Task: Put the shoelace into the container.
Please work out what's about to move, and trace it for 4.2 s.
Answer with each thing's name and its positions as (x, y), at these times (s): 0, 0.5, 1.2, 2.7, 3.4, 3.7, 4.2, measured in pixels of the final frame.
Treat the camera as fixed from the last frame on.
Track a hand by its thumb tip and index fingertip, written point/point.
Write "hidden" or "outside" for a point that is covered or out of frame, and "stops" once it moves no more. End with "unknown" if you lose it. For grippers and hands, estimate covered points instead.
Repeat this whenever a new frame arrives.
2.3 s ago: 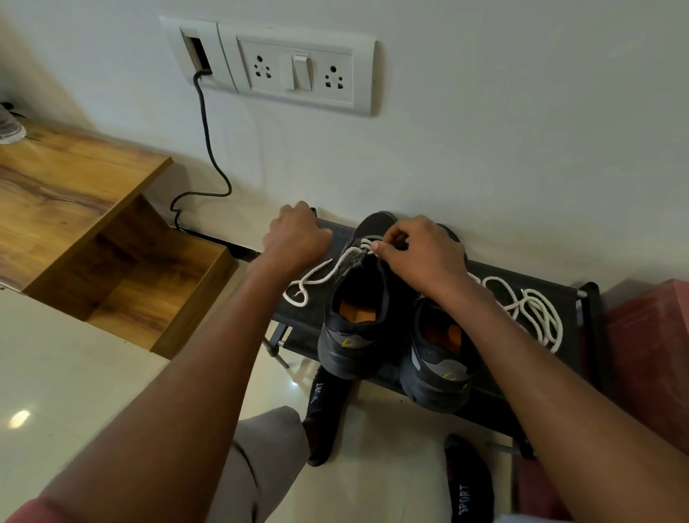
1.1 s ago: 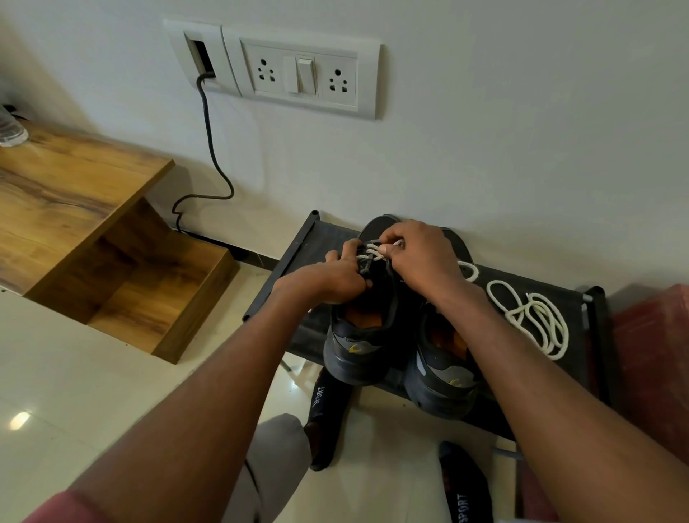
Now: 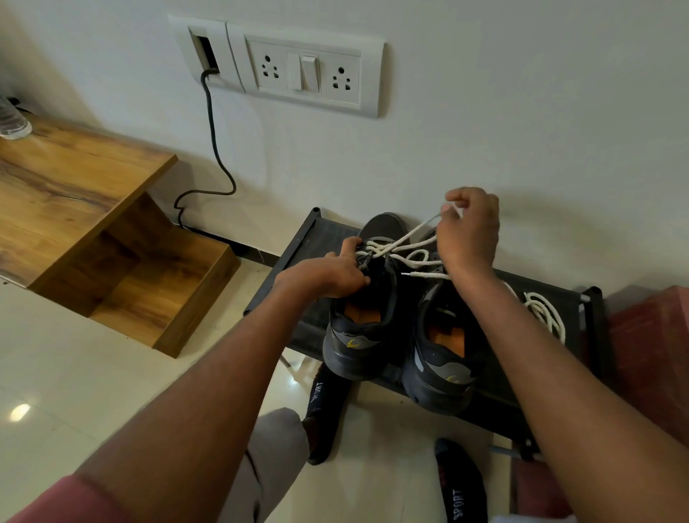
white shoelace: (410, 247) (414, 248) (432, 251) (400, 256) (395, 249) (381, 242) (388, 247)
left hand: (366, 281)/(361, 241) (365, 278)/(360, 239) (366, 281)/(366, 239) (383, 253)/(375, 255) (394, 251)/(383, 248) (372, 208)/(371, 222) (387, 251)/(376, 252)
right hand: (436, 210)/(433, 201) (471, 206)/(458, 198) (495, 204)/(483, 203) (389, 297)/(393, 260) (394, 297)/(400, 264) (391, 296)/(397, 262) (389, 294)/(394, 260)

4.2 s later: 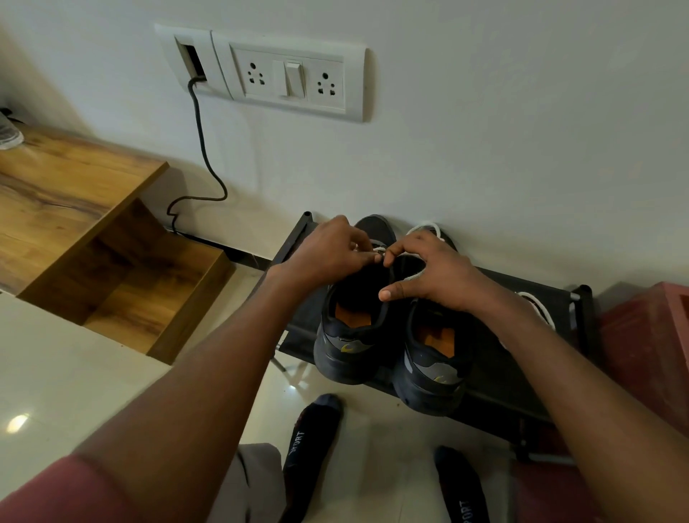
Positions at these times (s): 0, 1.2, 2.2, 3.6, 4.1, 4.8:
white shoelace: (378, 249) (343, 254) (359, 250) (381, 243) (362, 250) (369, 249)
left hand: (376, 253)/(366, 254) (318, 218)/(315, 231) (366, 267)/(369, 236) stops
right hand: (377, 295)/(383, 262) (382, 294)/(386, 263) (382, 240)/(376, 243) (400, 224)/(396, 220) (377, 243)/(379, 244) (381, 245)/(380, 243)

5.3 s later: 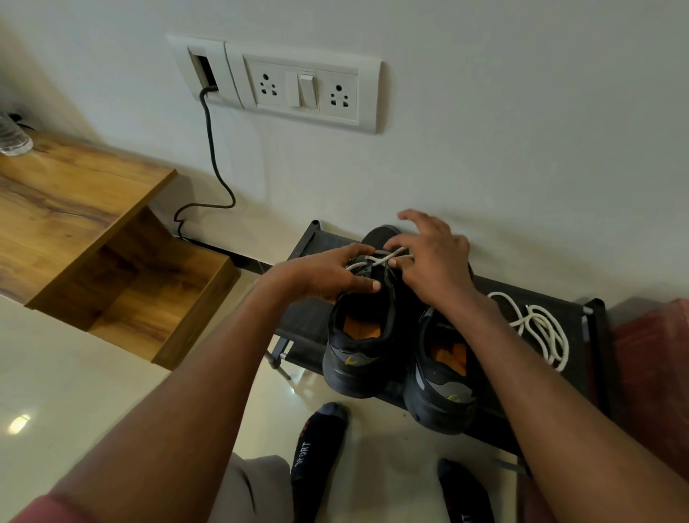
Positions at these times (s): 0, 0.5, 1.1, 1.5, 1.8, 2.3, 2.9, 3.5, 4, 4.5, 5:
white shoelace: (386, 258) (408, 249) (406, 252) (392, 258) (420, 257) (422, 264) (380, 260) (376, 256) (390, 264) (374, 246) (397, 263)
left hand: (379, 285)/(377, 250) (378, 286)/(378, 251) (374, 283)/(377, 251) (370, 279)/(377, 250) (366, 274)/(376, 250) (370, 274)/(386, 263) (360, 263)/(369, 260) (359, 225)/(361, 249) (387, 269)/(376, 266) (354, 210)/(348, 224) (390, 259)/(376, 264)
right hand: (393, 261)/(385, 249) (425, 232)/(421, 217) (433, 231)/(425, 221) (407, 248)/(396, 250) (453, 227)/(442, 227) (410, 278)/(421, 264) (385, 313)/(395, 276) (390, 317)/(401, 278) (393, 319)/(404, 280) stops

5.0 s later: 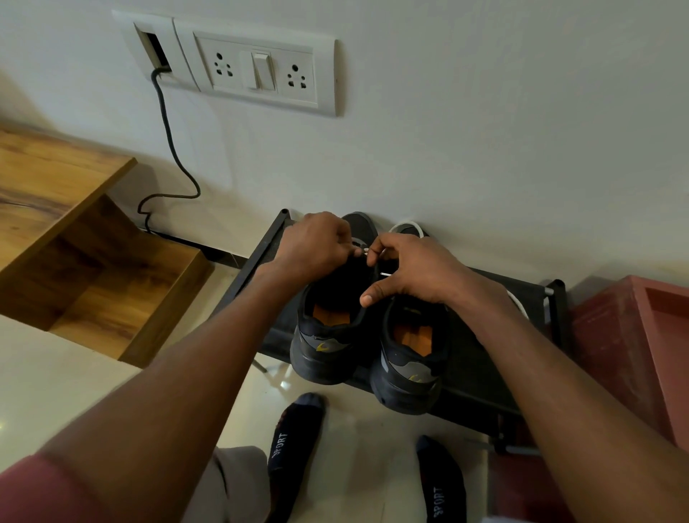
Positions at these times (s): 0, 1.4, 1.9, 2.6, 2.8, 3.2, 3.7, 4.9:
white shoelace: (363, 249) (346, 239) (338, 244) (345, 246) (341, 246) (343, 243) (346, 243) (363, 247)
left hand: (355, 245)/(341, 250) (326, 201)/(328, 214) (315, 234)/(311, 214) (324, 218)/(325, 217) (322, 222)/(321, 222) (330, 228)/(327, 227) (287, 220)/(282, 224) (365, 249)/(353, 226)
right hand: (355, 304)/(368, 265) (357, 301)/(377, 266) (342, 294)/(368, 262) (355, 252)/(366, 254) (359, 252)/(365, 257) (357, 252)/(362, 257) (372, 236)/(368, 239) (380, 246)/(372, 252)

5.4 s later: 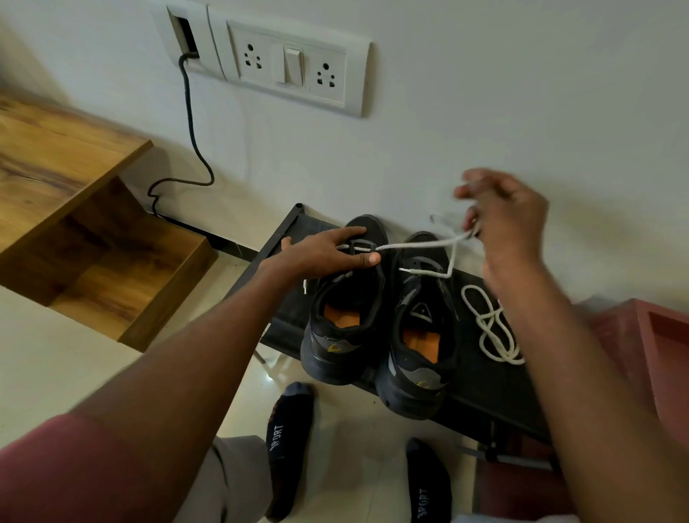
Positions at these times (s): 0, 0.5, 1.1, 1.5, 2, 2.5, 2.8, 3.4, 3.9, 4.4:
white shoelace: (431, 245) (382, 243) (382, 245) (388, 244) (423, 234) (389, 243) (382, 246) (374, 231) (365, 237) (362, 239)
left hand: (379, 253)/(366, 230) (373, 265)/(363, 231) (375, 270)/(364, 232) (373, 272)/(376, 233) (376, 269)/(375, 233) (375, 268)/(374, 235) (354, 255)/(364, 240) (342, 255)/(336, 250) stops
right hand: (473, 179)/(465, 181) (392, 241)/(386, 242) (382, 253)/(384, 251) (385, 245)/(383, 249) (437, 216)/(435, 217) (385, 256)/(380, 246) (391, 256)/(370, 239) (356, 239)/(363, 232) (366, 249)/(366, 243) (363, 246)/(360, 239)

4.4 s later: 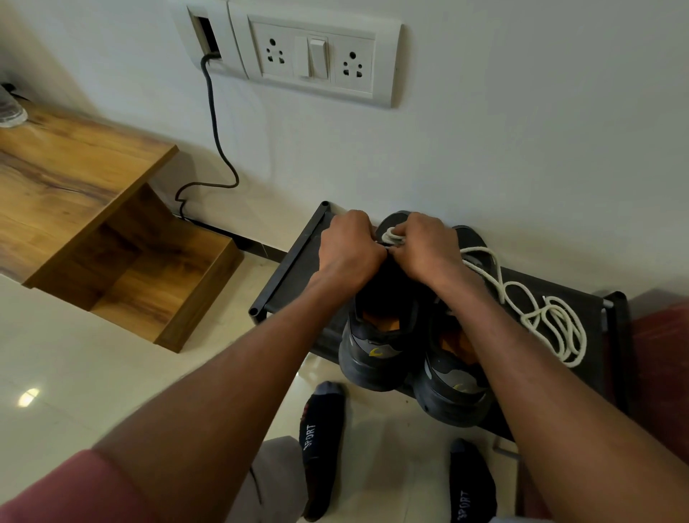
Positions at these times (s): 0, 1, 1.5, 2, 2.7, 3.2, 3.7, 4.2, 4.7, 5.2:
white shoelace: (393, 236) (394, 238) (398, 234) (402, 235) (408, 234) (415, 231) stops
left hand: (371, 249)/(368, 246) (370, 256)/(374, 249) (375, 254)/(381, 245) (377, 251)/(384, 243) (382, 251)/(386, 244) (372, 227)/(378, 246) (386, 234)/(382, 255) (383, 231)/(378, 253) (392, 230)/(387, 247) (389, 229)/(377, 248)
right hand: (395, 243)/(390, 236) (382, 246)/(389, 241) (379, 239)/(398, 245) (388, 244)/(403, 258) (388, 246)/(394, 251) (403, 233)/(401, 254) (397, 247)/(405, 240) (395, 245)/(408, 248) (412, 244)/(419, 252) (403, 242)/(412, 242)

